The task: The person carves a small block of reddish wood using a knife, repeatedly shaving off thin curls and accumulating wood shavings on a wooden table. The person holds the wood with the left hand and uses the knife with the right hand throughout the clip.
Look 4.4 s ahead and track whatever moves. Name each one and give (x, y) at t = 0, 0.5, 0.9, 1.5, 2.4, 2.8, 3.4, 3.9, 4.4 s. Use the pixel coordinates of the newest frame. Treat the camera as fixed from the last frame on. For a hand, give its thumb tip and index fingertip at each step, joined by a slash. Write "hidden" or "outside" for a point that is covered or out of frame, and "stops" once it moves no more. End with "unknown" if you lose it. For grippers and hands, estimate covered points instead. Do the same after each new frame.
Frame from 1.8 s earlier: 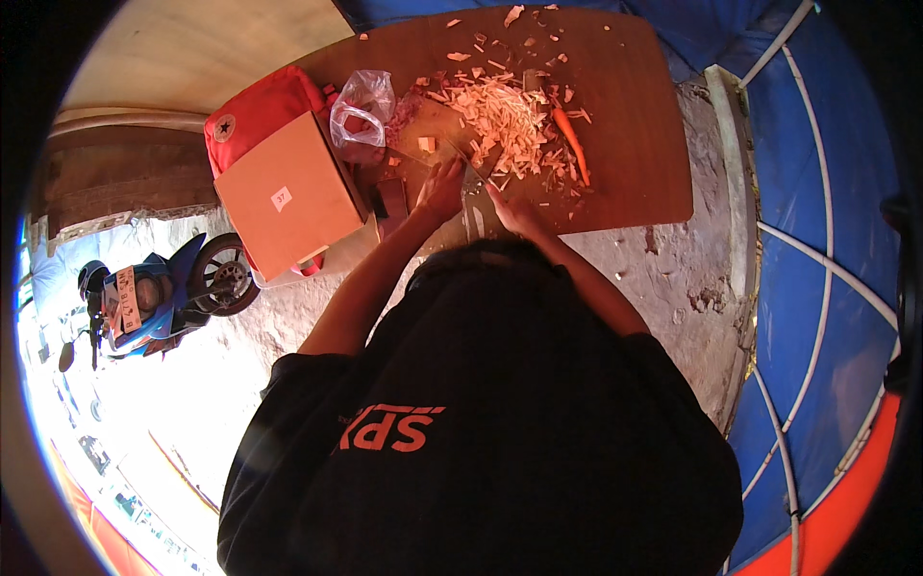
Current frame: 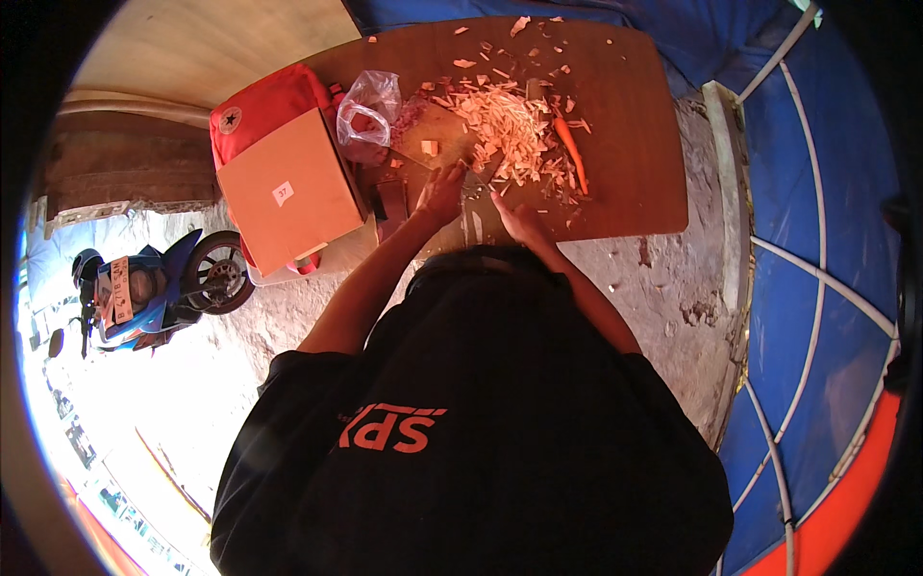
kitchen knife: (477, 176) (468, 167) (478, 172) (478, 178) (504, 156) (516, 157) (463, 172) (501, 155) (491, 171)
small reddish piece of wood: (464, 166) (458, 161) (465, 160) (464, 160) (470, 142) (450, 153) (428, 166) (461, 160) (466, 160)
left hand: (455, 198)/(464, 168) (457, 194)/(463, 168) (453, 194)/(463, 166) (454, 193)/(464, 166) (472, 166)/(474, 140) (484, 149)/(480, 139) (430, 160)/(429, 161) (461, 152)/(459, 156) (463, 160)/(455, 161)
right hand: (496, 195)/(518, 220) (486, 190)/(506, 217) (495, 193)/(514, 218) (485, 206)/(504, 215) (523, 181)/(533, 215) (533, 180)/(541, 212) (500, 191)/(522, 220) (515, 175)/(527, 213) (510, 187)/(526, 225)

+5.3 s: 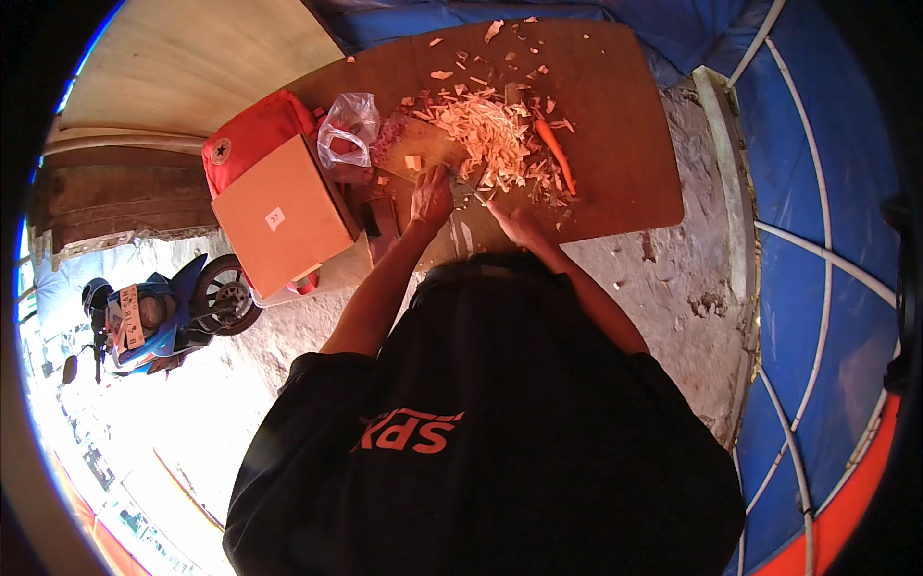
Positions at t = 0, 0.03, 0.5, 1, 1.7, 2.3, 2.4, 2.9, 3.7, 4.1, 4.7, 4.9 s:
kitchen knife: (467, 187) (468, 187) (464, 181) (474, 187) (464, 180) (465, 184) (467, 185) (469, 185) (463, 181) (473, 186) (478, 163) (485, 161)
left hand: (447, 189)/(448, 170) (447, 190)/(448, 171) (449, 198)/(446, 173) (449, 197)/(446, 170) (447, 198)/(446, 172) (446, 200)/(448, 177) (446, 201)/(448, 176) (447, 199)/(447, 176) (447, 202)/(447, 184) (447, 201)/(448, 177) (442, 198)/(446, 174) (445, 176)/(457, 144)
right hand: (491, 204)/(514, 229) (492, 203)/(514, 228) (483, 192)/(513, 206) (497, 199)/(525, 215) (485, 191)/(511, 208) (487, 197)/(517, 213) (489, 199)/(519, 216) (490, 199)/(517, 213) (481, 192)/(510, 206) (498, 201)/(527, 213) (500, 187)/(528, 206) (505, 184)/(532, 200)

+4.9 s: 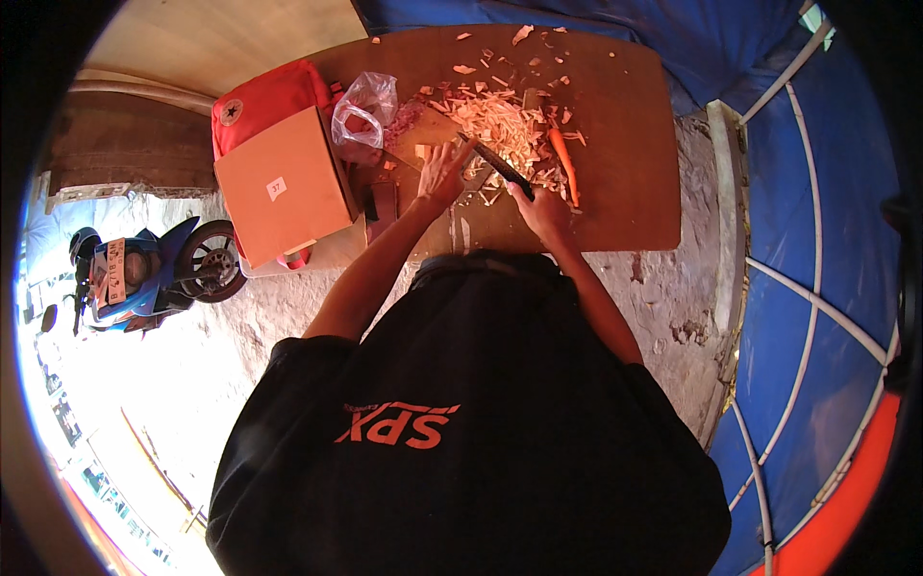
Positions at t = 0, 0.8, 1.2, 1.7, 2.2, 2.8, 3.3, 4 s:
kitchen knife: (495, 161) (535, 191) (503, 185) (493, 156) (482, 184) stops
left hand: (452, 170)/(469, 140) (483, 133)/(472, 134) (443, 133)/(443, 136) (447, 160)/(448, 163) (458, 180)/(460, 162) (454, 188)/(460, 171) stops
right hand: (512, 186)/(535, 206) (554, 227)/(563, 246) (526, 215)/(540, 229) (509, 180)/(527, 206) (504, 203)/(518, 235) (499, 208)/(514, 232) stops

